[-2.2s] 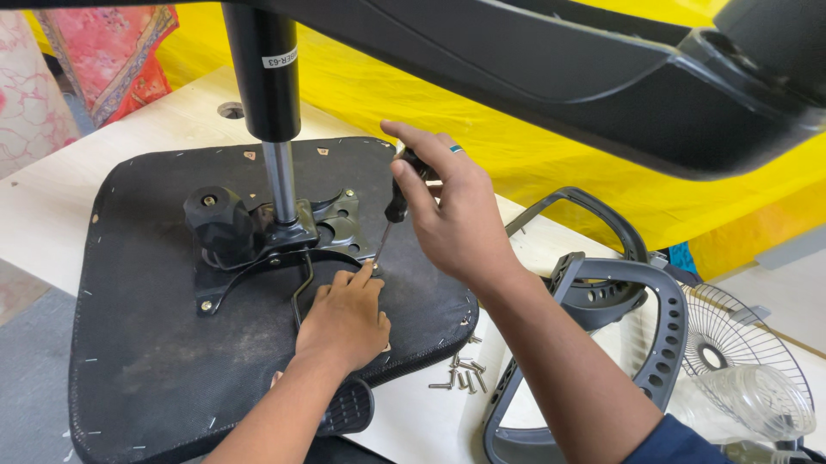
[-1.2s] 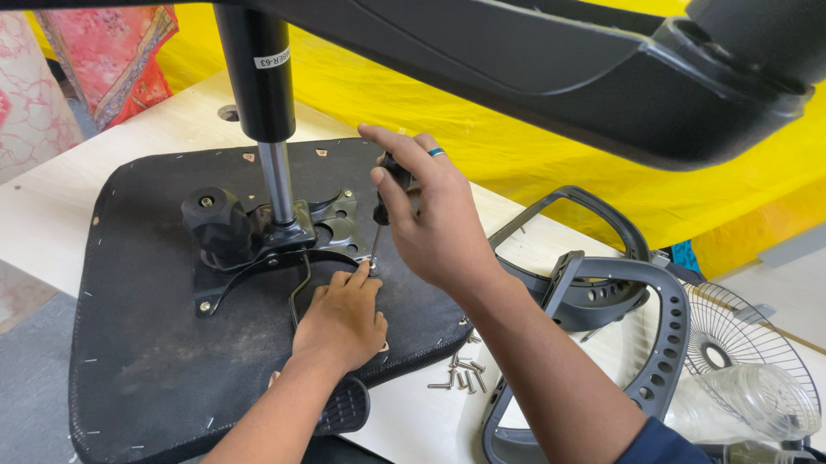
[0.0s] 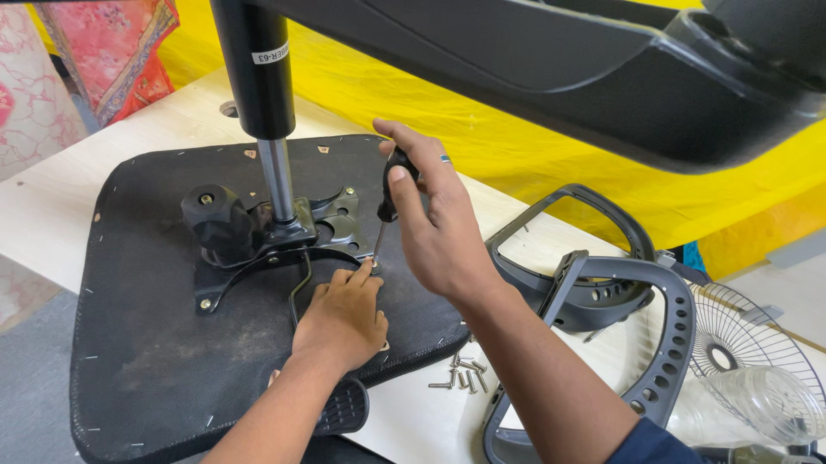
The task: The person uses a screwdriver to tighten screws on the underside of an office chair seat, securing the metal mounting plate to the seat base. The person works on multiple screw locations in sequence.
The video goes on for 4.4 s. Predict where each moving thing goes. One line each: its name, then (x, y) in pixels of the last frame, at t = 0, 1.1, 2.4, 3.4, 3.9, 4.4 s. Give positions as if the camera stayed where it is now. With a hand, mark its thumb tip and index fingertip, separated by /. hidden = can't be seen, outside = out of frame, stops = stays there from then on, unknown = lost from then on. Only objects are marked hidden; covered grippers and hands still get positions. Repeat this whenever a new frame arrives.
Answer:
black-handled screwdriver: (387, 210) (382, 211) (383, 214) (377, 220) (365, 213) (361, 181)
right hand: (393, 169)/(376, 123) (378, 173)/(368, 120) (390, 178)/(371, 123) (381, 168)/(363, 130) (366, 160)/(353, 118) (342, 165)/(325, 127)

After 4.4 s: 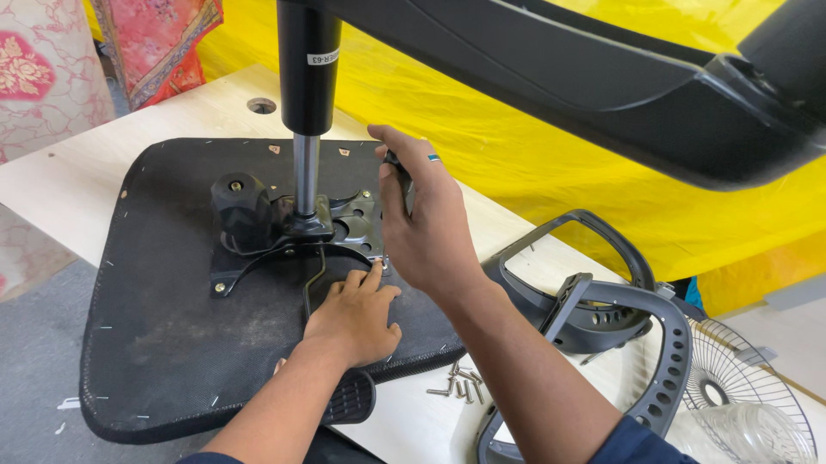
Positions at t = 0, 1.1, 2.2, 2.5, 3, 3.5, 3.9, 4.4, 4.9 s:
black-handled screwdriver: (396, 180) (400, 217) (400, 215) (409, 208) (395, 197) (410, 208) (429, 209) (445, 229) (481, 282)
right hand: (381, 163)/(369, 127) (399, 182)/(395, 144) (399, 184)/(397, 149) (409, 174)/(405, 146) (376, 172)/(368, 145) (405, 168)/(403, 143) (437, 173)/(440, 146) (457, 206)/(467, 171) (526, 277)/(532, 269)

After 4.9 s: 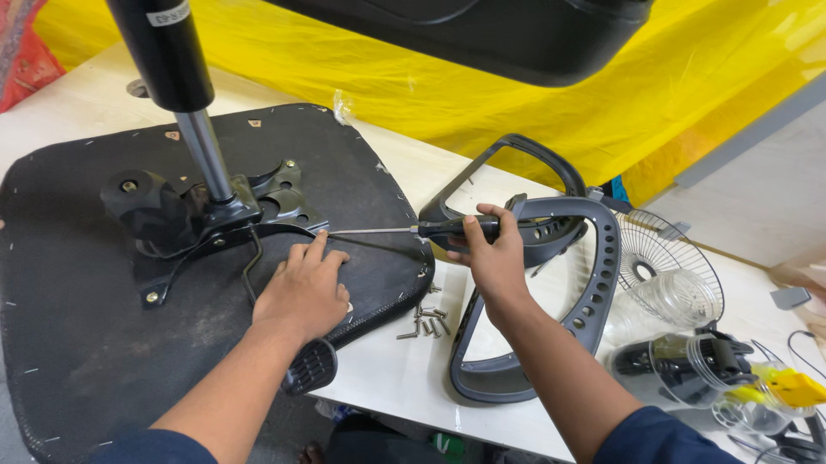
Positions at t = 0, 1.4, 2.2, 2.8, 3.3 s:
black-handled screwdriver: (426, 229) (406, 274) stops
left hand: (341, 290)/(341, 255) (383, 283)/(362, 263) (391, 302)/(385, 271) (391, 305)/(381, 271) (397, 289)/(380, 286)
right hand: (470, 215)/(475, 207) (426, 311)/(440, 264) (433, 340)/(421, 316) (435, 331)/(420, 313) (428, 336)/(421, 331)

